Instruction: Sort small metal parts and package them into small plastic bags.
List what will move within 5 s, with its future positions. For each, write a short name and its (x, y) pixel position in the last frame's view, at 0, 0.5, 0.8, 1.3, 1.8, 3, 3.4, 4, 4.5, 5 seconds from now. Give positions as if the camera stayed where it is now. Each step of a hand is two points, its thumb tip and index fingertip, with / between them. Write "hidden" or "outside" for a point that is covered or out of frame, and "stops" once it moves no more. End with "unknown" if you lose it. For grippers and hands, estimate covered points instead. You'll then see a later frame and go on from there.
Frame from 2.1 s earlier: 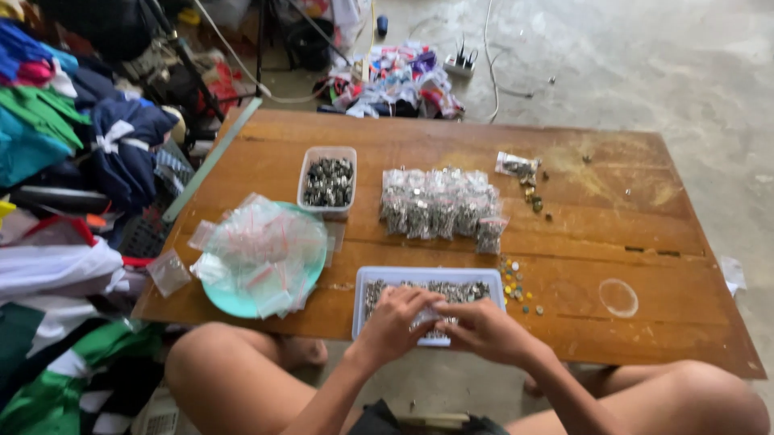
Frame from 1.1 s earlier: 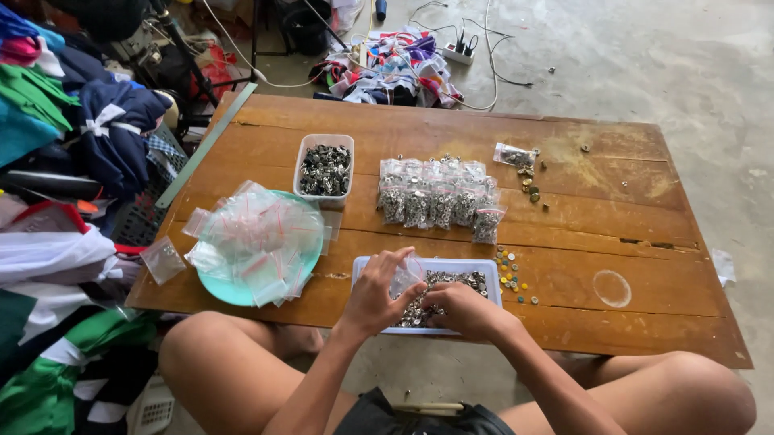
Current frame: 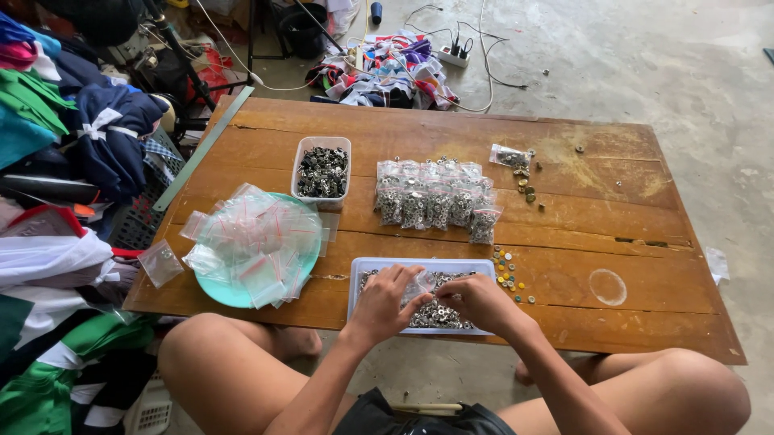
small clear zip bag: (418, 288) (425, 294) (426, 295) (408, 279) (409, 277) (421, 289) (426, 296) (426, 295) (388, 264) (389, 268)
left hand: (430, 296)/(424, 268) (438, 304)/(436, 276) (438, 304)/(436, 278) (426, 283)/(421, 263) (423, 282)/(419, 260) (435, 300)/(425, 277) (437, 305)/(434, 283) (437, 306)/(436, 285) (400, 263)/(398, 244) (401, 267)/(401, 248)
right hand: (444, 302)/(435, 300) (448, 291)/(437, 284) (446, 293)/(434, 283) (435, 296)/(424, 280) (433, 311)/(428, 311) (452, 287)/(442, 284) (449, 292)/(437, 286) (445, 286)/(432, 278) (397, 313)/(386, 288) (416, 320)/(414, 322)

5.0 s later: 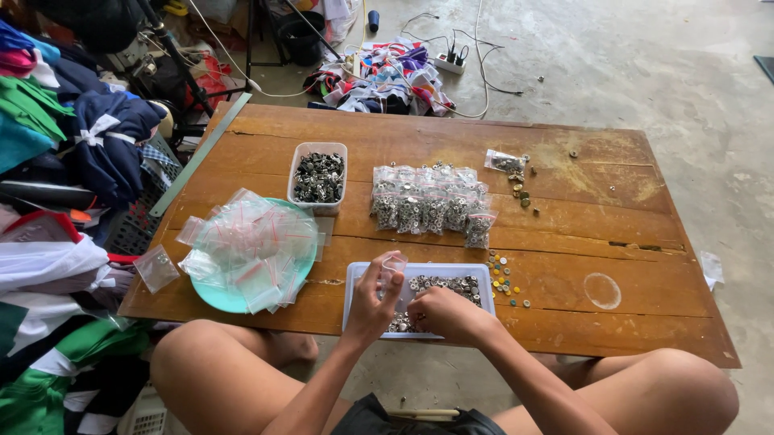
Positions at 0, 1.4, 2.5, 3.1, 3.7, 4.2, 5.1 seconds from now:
small clear zip bag: (391, 274) (398, 285) (403, 287) (406, 289) (420, 299) (404, 287) (408, 289)
left hand: (403, 274)/(402, 254) (417, 284)/(414, 268) (420, 288)/(417, 270) (423, 290)/(421, 276) (434, 309)/(428, 284) (420, 287)/(419, 274) (418, 289)/(422, 282)
right hand: (417, 326)/(415, 328) (437, 308)/(430, 306) (442, 313)/(435, 313) (443, 304)/(437, 303) (432, 293)/(430, 286) (433, 323)/(428, 307) (443, 310)/(436, 310)

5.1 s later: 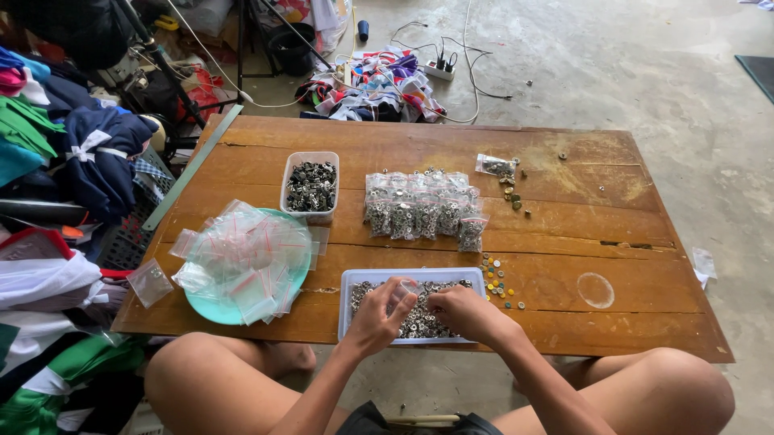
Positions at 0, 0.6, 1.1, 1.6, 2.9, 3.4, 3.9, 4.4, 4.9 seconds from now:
small clear zip bag: (403, 294) (406, 296) (408, 295) (408, 297) (413, 300) (417, 309) (412, 303) (401, 290) (400, 292)
left hand: (413, 293)/(417, 286) (419, 297)/(420, 287) (421, 299)/(419, 285) (421, 298)/(420, 286) (426, 305)/(419, 289) (432, 319)/(424, 297) (426, 310)/(421, 287) (414, 291)/(412, 274) (416, 293)/(410, 279)
right hand: (439, 314)/(432, 314) (438, 313)/(432, 311) (441, 311)/(432, 307) (443, 312)/(433, 312) (437, 298)/(430, 299) (424, 299)/(424, 291) (427, 298)/(426, 294) (432, 328)/(427, 310) (437, 311)/(432, 313)

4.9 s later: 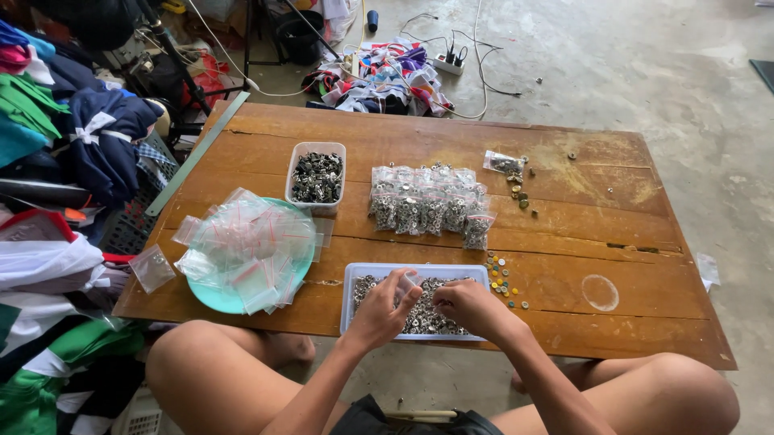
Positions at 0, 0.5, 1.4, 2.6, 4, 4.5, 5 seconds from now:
small clear zip bag: (405, 288) (408, 289) (416, 295) (421, 301) (417, 296) (394, 279) (397, 281)
left hand: (422, 289)/(415, 275) (421, 289)/(421, 283) (430, 297)/(423, 289) (435, 308)/(429, 287) (430, 297)/(432, 289) (407, 274)/(409, 259) (413, 280)/(410, 262)
right hand: (440, 308)/(435, 309) (442, 306)/(434, 307) (443, 308)/(437, 310) (437, 299)/(427, 290) (441, 275)/(436, 267) (421, 328)/(415, 317) (434, 307)/(427, 304)

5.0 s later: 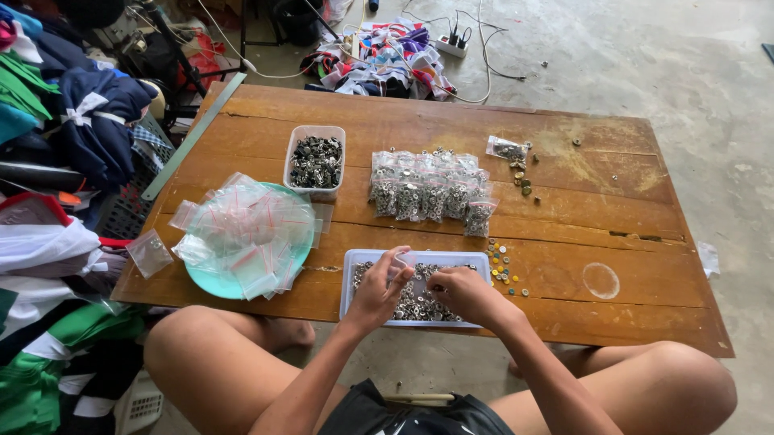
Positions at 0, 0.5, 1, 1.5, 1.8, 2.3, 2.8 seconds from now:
small clear zip bag: (398, 268) (404, 273) (409, 275) (417, 282) (420, 285) stops
left hand: (414, 268)/(411, 249) (422, 278)/(414, 254) (424, 280)/(418, 261) (430, 293)/(421, 267) (433, 298)/(422, 275) stops
right hand: (435, 295)/(428, 291) (439, 293)/(432, 293) (443, 291)/(435, 290) (446, 280)/(437, 272) (442, 279)/(433, 269) (437, 284)/(427, 278) (440, 284)/(430, 277)

